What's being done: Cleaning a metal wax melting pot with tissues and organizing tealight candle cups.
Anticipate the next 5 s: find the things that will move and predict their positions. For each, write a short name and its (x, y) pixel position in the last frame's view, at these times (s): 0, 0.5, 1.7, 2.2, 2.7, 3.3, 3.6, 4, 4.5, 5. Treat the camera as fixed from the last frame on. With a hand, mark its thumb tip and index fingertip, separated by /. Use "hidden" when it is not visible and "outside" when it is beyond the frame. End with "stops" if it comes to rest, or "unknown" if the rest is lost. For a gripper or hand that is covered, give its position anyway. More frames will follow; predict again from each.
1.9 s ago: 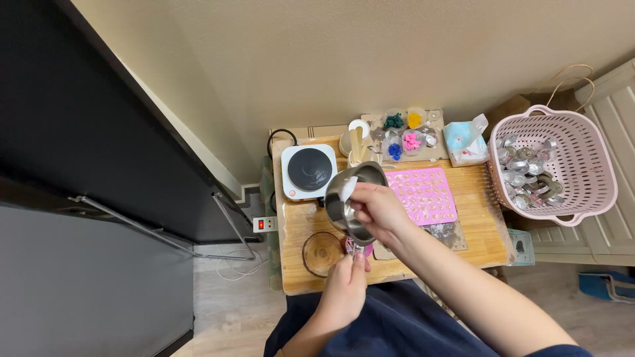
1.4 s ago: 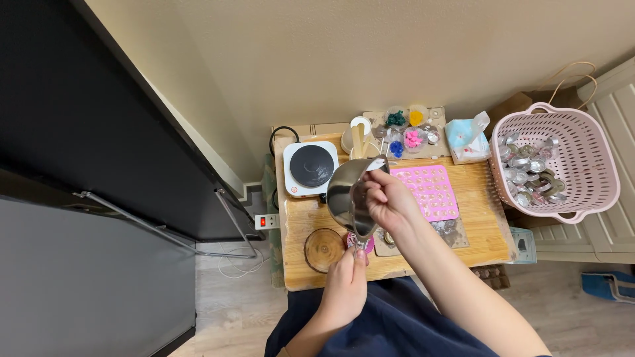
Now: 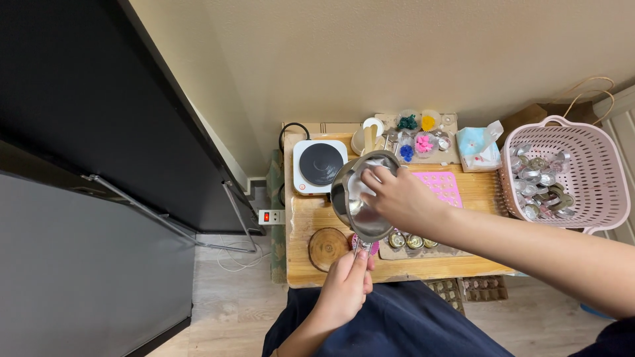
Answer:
stainless steel melting pot: (366, 194) (367, 195) (371, 196) (378, 199) (386, 203) (398, 208) (427, 222) (484, 237) (469, 223) (448, 205)
crumpled white tissue: (367, 185) (373, 180) (365, 208) (367, 211) (372, 208) (417, 221) (556, 258) (545, 301) (493, 265) (493, 265)
left hand: (361, 251)/(369, 271) (362, 251)/(369, 272) (365, 254)/(372, 273) (372, 259)/(376, 277) (376, 263)/(382, 282) (387, 267)/(394, 284) (410, 279)/(414, 295) (469, 287)/(470, 305) (464, 276)/(467, 291) (455, 261)/(456, 272)
right hand: (385, 207)/(360, 188) (384, 200)/(369, 181) (380, 220)/(378, 215) (369, 225)/(365, 220) (378, 220)/(379, 218) (428, 229)/(421, 226) (566, 272)/(550, 251) (546, 309)/(539, 300) (505, 278)/(501, 274) (531, 157)/(527, 162)

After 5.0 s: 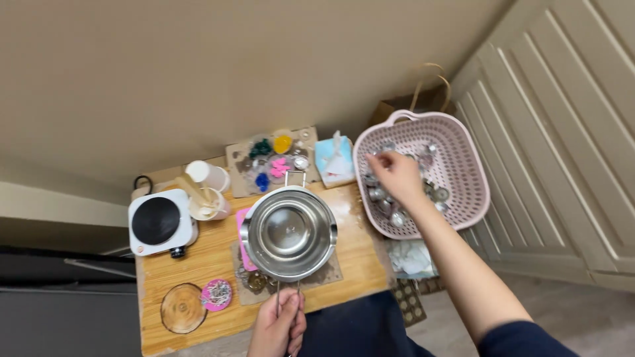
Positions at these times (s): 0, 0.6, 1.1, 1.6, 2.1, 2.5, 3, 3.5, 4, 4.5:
stainless steel melting pot: (289, 233) (263, 229) (260, 232) (267, 235) (268, 246) (278, 242) (276, 240) (289, 248) (292, 237) (306, 258)
folded white tissue: (336, 147) (339, 138) (333, 136) (355, 151) (337, 248) (347, 301) (316, 355) (257, 248) (245, 282) (299, 283)
left hand: (296, 296)/(301, 307) (276, 290)/(280, 296) (272, 294)/(277, 301) (278, 303)/(283, 312) (301, 324)/(302, 329) (314, 329)/(314, 316) (332, 340)/(318, 310) (337, 352)/(319, 327) (337, 342)/(316, 318) outside/(323, 346)
right hand: (368, 158)/(376, 160) (340, 138)/(350, 142) (341, 135)/(351, 141) (374, 138)/(363, 130) (388, 213)/(372, 214) (371, 267)/(368, 273) outside/(290, 341) (294, 265)/(271, 248) (244, 329)/(240, 291) outside

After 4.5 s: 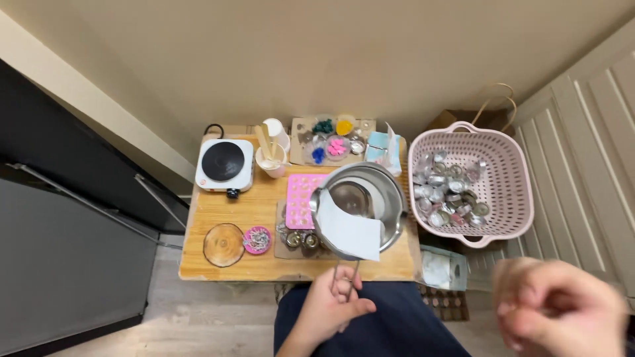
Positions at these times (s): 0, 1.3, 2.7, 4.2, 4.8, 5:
stainless steel melting pot: (358, 208) (320, 194) (306, 201) (315, 190) (302, 183) (301, 186)
folded white tissue: (348, 228) (286, 204) (320, 195) (296, 174) (269, 185) (259, 192)
left hand: (372, 306)/(357, 287) (325, 296)/(311, 271) (275, 239)/(278, 265) (279, 229)/(285, 257) (274, 225)/(281, 252) (273, 225)/(278, 254)
right hand: (517, 318)/(522, 306) (265, 235)/(269, 222) (302, 246)/(335, 214) (300, 208)/(286, 194) (277, 186)/(262, 202) (244, 212)/(259, 221)

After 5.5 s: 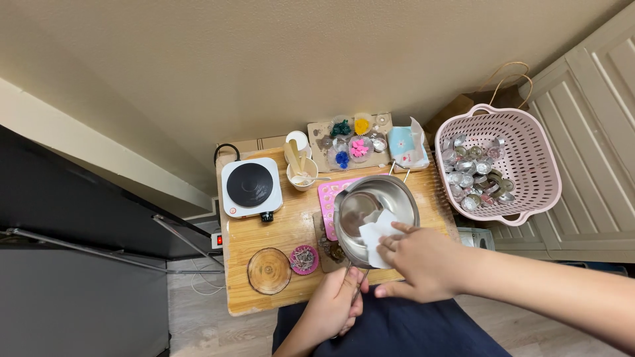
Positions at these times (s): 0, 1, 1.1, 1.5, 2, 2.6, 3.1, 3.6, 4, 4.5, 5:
stainless steel melting pot: (376, 218) (371, 184) (371, 185) (375, 185) (364, 183) (378, 188) (376, 191) (379, 195) (377, 195) (374, 204) (371, 206)
folded white tissue: (379, 239) (379, 261) (379, 270) (389, 270) (392, 280) (349, 198) (354, 172) (354, 210) (358, 199) (361, 237) (371, 223)
left hand: (353, 267)/(363, 290) (376, 265)/(378, 259) (373, 262)/(376, 254) (388, 289)/(381, 257) (390, 289)/(372, 257) (409, 299)/(384, 263) (406, 296)/(380, 266) (405, 296)/(380, 270) (406, 295)/(381, 269) (370, 257)/(378, 274) (368, 255)/(373, 271)
right hand: (379, 293)/(383, 245) (408, 232)/(414, 237) (404, 244)/(402, 227) (418, 248)/(410, 224) (426, 278)/(407, 256) (367, 206)/(352, 197) (378, 190)/(366, 175) (372, 216)/(363, 215) (378, 212)/(371, 207) (360, 232)/(352, 226) (364, 210)/(358, 208)

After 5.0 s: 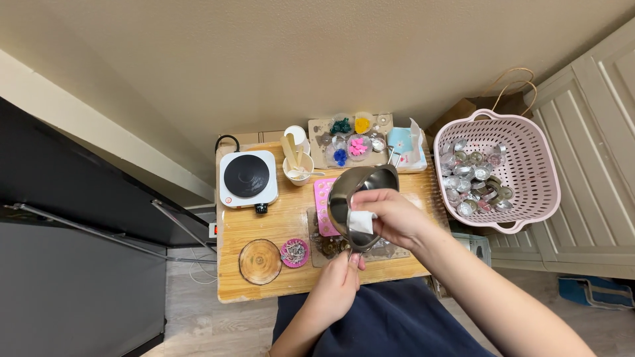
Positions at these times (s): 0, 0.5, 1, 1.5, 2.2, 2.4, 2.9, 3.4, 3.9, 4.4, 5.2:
stainless steel melting pot: (362, 204) (363, 199) (356, 198) (354, 202) (338, 201) (341, 201) (357, 216) (355, 217) (356, 218) (365, 224) (379, 231)
folded white tissue: (361, 221) (360, 219) (366, 233) (381, 211) (406, 190) (415, 178) (359, 200) (365, 210) (356, 242) (372, 208) (369, 202)
left hand: (355, 254)/(360, 269) (351, 249)/(360, 266) (346, 245)/(354, 259) (346, 250)/(350, 263) (329, 248)/(347, 263) (322, 243)/(343, 264) (338, 247)/(357, 271) (339, 249)/(351, 272) (344, 255)/(357, 275) (339, 252)/(352, 277) (349, 256)/(366, 286)
right hand: (355, 208)/(349, 206) (364, 230)/(356, 228) (358, 220)/(352, 221) (381, 199)/(371, 195) (418, 192)/(406, 186) (434, 183)/(432, 167) (374, 221)/(371, 212) (382, 231)/(385, 230) (369, 250)/(353, 250) (396, 225)/(374, 217) (397, 217)/(376, 207)

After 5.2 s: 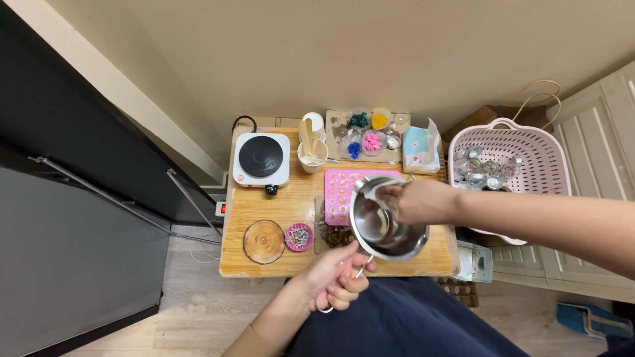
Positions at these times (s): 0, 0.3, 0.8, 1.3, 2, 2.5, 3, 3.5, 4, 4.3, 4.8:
stainless steel melting pot: (388, 218) (383, 210) (377, 198) (371, 199) (352, 196) (334, 199) (274, 191) (247, 230) (254, 241) (252, 240) (253, 228)
folded white tissue: (379, 192) (386, 188) (386, 199) (369, 226) (358, 203) (369, 174) (373, 174) (370, 188) (401, 199) (449, 222) (499, 271)
left hand: (355, 239)/(368, 270) (351, 235)/(363, 264) (355, 234)/(365, 261) (359, 239)/(368, 260) (347, 240)/(357, 262) (336, 246)/(349, 262) (268, 235)/(299, 250) (267, 277)/(259, 290) (268, 286)/(260, 298) (262, 287)/(261, 289) (259, 231)/(255, 230)
right hand: (406, 209)/(386, 198) (409, 206)/(407, 203) (408, 211)/(403, 213) (377, 230)/(359, 223) (362, 197)/(344, 183) (385, 181)/(374, 176) (386, 181)/(378, 167) (378, 194)/(378, 187) (408, 207)/(407, 201) (455, 229)/(453, 217) (507, 276)/(508, 269)

